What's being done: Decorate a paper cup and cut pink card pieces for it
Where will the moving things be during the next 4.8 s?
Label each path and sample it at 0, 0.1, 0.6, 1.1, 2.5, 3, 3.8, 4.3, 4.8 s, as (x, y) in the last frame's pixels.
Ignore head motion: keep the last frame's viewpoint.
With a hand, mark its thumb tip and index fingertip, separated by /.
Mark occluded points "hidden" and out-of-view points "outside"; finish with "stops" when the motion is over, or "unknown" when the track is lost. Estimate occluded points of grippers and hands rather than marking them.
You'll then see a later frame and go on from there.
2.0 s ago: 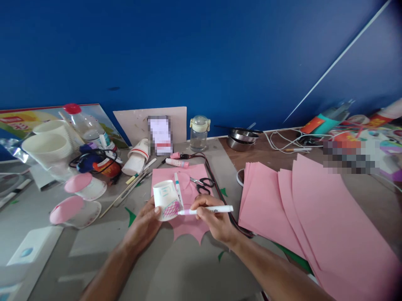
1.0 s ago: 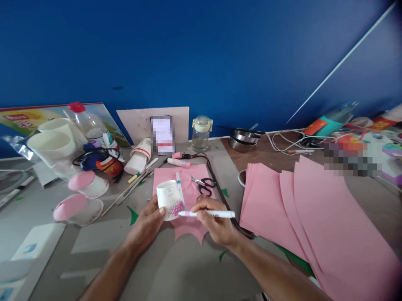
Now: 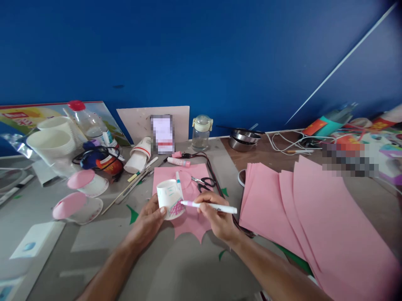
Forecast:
right hand: (200, 205)/(194, 209) (199, 206)/(193, 211) (198, 208)/(192, 212) (200, 205)/(194, 212) (201, 201)/(197, 207) (201, 200)/(196, 205) (201, 199)/(196, 204) (202, 196)/(198, 201) (203, 196)/(198, 203)

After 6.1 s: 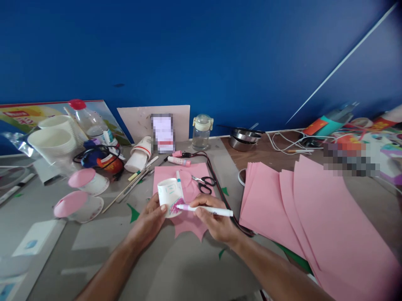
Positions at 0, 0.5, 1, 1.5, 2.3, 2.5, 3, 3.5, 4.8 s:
white paper cup with drawings: (171, 197) (171, 199) (171, 199) (157, 198) (159, 198) stops
pink marker with white barrel: (205, 210) (204, 219) (203, 222) (210, 200) (212, 201) (211, 201) (211, 204) (210, 203) (212, 199)
left hand: (168, 204)/(174, 191) (168, 207)/(173, 192) (169, 207)/(173, 194) (144, 199)/(164, 195) (145, 198)/(163, 193) (145, 199)/(164, 190) (146, 198)/(165, 190) (148, 199)/(166, 195) (149, 198)/(164, 194)
right hand: (195, 210)/(190, 212) (194, 220)/(188, 221) (194, 222)/(188, 224) (205, 200)/(195, 186) (212, 196)/(195, 197) (211, 196)/(195, 199) (209, 199)/(195, 201) (208, 198)/(194, 203) (211, 193)/(197, 198)

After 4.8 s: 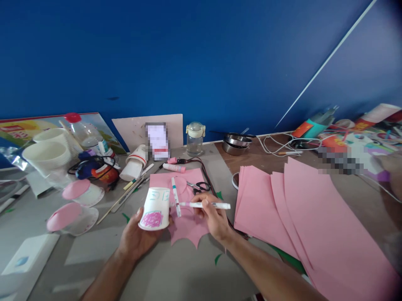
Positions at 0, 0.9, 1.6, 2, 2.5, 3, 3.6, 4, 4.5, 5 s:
white paper cup with drawings: (155, 208) (158, 203) (159, 203) (160, 203) (162, 205) stops
pink marker with white barrel: (205, 205) (192, 219) (197, 226) (200, 224) (199, 219) (200, 219) stops
left hand: (144, 207)/(159, 202) (151, 210)/(164, 198) (157, 213)/(167, 200) (158, 214)/(168, 198) (161, 216)/(172, 203) stops
right hand: (203, 199)/(191, 205) (183, 227)/(177, 207) (186, 229)/(177, 222) (189, 223)/(181, 222) (190, 220)/(181, 217) (190, 219)/(182, 216) (193, 215)/(185, 215) (192, 215)/(185, 217) stops

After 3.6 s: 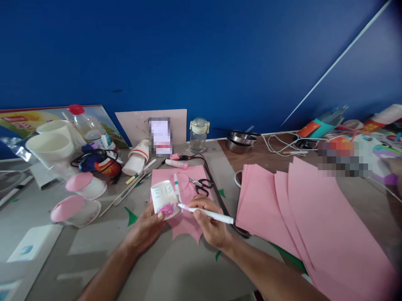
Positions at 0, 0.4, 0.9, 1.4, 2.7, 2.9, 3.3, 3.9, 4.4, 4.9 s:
white paper cup with drawings: (165, 200) (165, 199) (165, 200) (166, 200) (166, 201) (166, 201) (165, 201) (170, 201) (174, 200) (173, 201)
pink marker with white barrel: (205, 213) (206, 214) (207, 215) (206, 214) (208, 213) (209, 213) (202, 214) (197, 219) (196, 219) (191, 222)
right hand: (196, 211)/(188, 211) (195, 211)/(188, 213) (195, 211)/(189, 215) (195, 210)/(188, 214) (197, 208)/(191, 214) (198, 207)/(191, 213) (192, 211)/(185, 198) (188, 216)/(182, 205) (190, 216)/(181, 206) (187, 217)/(176, 210)

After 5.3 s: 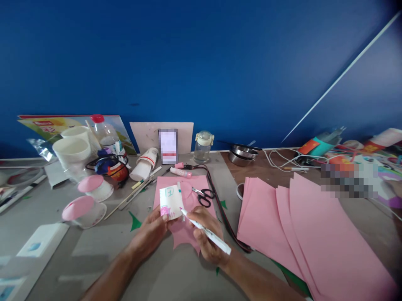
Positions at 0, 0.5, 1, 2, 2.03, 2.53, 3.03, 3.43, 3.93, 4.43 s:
pink marker with white barrel: (206, 232) (206, 231) (206, 231) (209, 228) (209, 229) (209, 226) (212, 226) stops
right hand: (198, 232)/(187, 217) (198, 231)/(185, 222) (199, 230)/(186, 224) (203, 227)/(190, 218) (204, 227)/(191, 218) (202, 225)/(190, 218) (206, 224)/(191, 218) (205, 222)/(191, 218) (209, 219)/(194, 219) (206, 222)/(192, 220)

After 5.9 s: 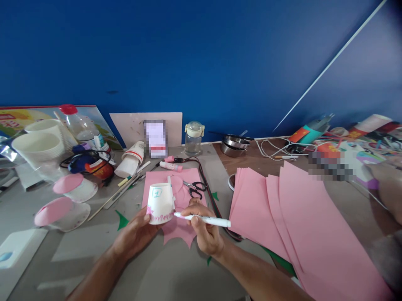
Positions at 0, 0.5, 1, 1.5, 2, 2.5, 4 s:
pink marker with white barrel: (202, 219) (203, 221) (204, 212) (188, 225) (184, 225) (201, 221) (204, 219)
left hand: (151, 212)/(165, 202) (150, 212)/(165, 202) (149, 211)/(164, 201) (155, 211)/(172, 206) (163, 218)/(174, 204) (159, 214)/(168, 198) (162, 216)/(170, 198)
right hand: (196, 217)/(180, 217) (196, 221)/(180, 220) (195, 211)/(189, 195) (181, 217)/(174, 211) (179, 220)/(167, 213) (197, 220)/(179, 215) (197, 213)/(183, 217)

